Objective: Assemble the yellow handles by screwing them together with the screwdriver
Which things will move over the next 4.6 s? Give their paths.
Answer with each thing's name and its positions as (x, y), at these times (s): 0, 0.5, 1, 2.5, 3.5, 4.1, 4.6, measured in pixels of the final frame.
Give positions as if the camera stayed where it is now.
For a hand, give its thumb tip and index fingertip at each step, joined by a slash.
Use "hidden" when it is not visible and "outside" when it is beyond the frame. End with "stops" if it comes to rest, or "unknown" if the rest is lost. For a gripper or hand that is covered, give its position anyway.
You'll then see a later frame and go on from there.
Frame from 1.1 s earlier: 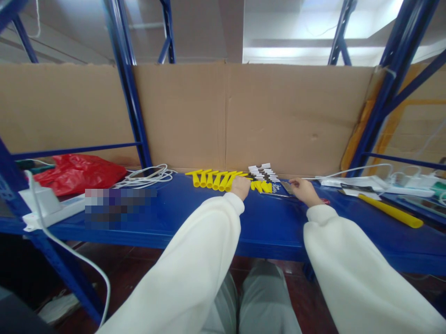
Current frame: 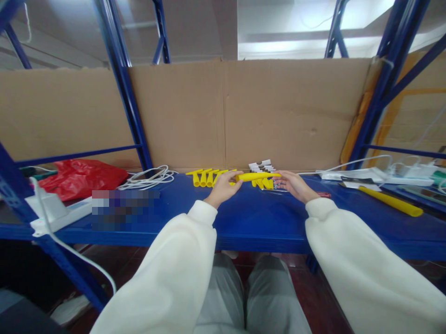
yellow scraper handle: (254, 176) (243, 184) (237, 191) stops
metal scraper blade: (288, 183) (288, 183) (288, 183) hidden (252, 180) (255, 183) (257, 185)
left hand: (241, 180)/(243, 173) (240, 186)/(247, 178) (241, 190)/(248, 184) (241, 193)/(249, 186) (238, 190)/(251, 182) (240, 192)/(255, 186) (239, 194)/(256, 188)
right hand: (277, 170)/(272, 172) (253, 180)/(249, 179) (284, 180)/(292, 183) unknown

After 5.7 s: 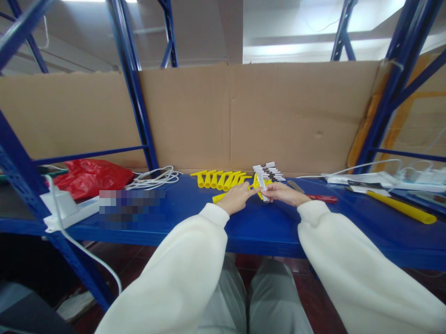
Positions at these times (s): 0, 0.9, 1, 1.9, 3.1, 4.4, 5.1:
metal scraper blade: (263, 186) (262, 188) (263, 188) (264, 189) (269, 193) (259, 199) (259, 199)
left hand: (242, 195)/(261, 188) (245, 194)/(260, 189) (244, 194)/(260, 190) (245, 195)/(260, 191) (249, 197)/(265, 193) (247, 202)/(257, 201) (246, 201)/(256, 201)
right hand: (259, 193)/(263, 196) (260, 195)/(262, 198) (260, 196)/(262, 198) (260, 189)/(263, 189) (262, 180)/(269, 188) (275, 186)/(273, 189) (270, 188)/(272, 185)

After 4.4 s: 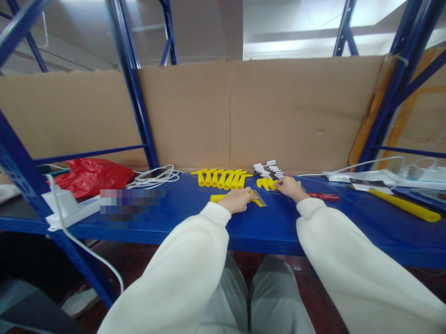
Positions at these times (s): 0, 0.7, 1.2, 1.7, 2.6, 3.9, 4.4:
yellow plastic clamp plate: (272, 185) (272, 182) (270, 174) (270, 173) (263, 191) (258, 196) (259, 187)
left hand: (248, 201)/(258, 199) (247, 199)/(257, 199) (246, 199)/(258, 199) (248, 198)/(257, 199) (248, 200)/(252, 194) (249, 199)/(256, 198) (245, 190)/(257, 188)
right hand: (276, 184)/(274, 187) (271, 187)/(273, 183) (275, 180)/(275, 180) (269, 165)/(275, 163) (254, 187)/(268, 188) (255, 190)/(264, 191) (256, 189)/(260, 188)

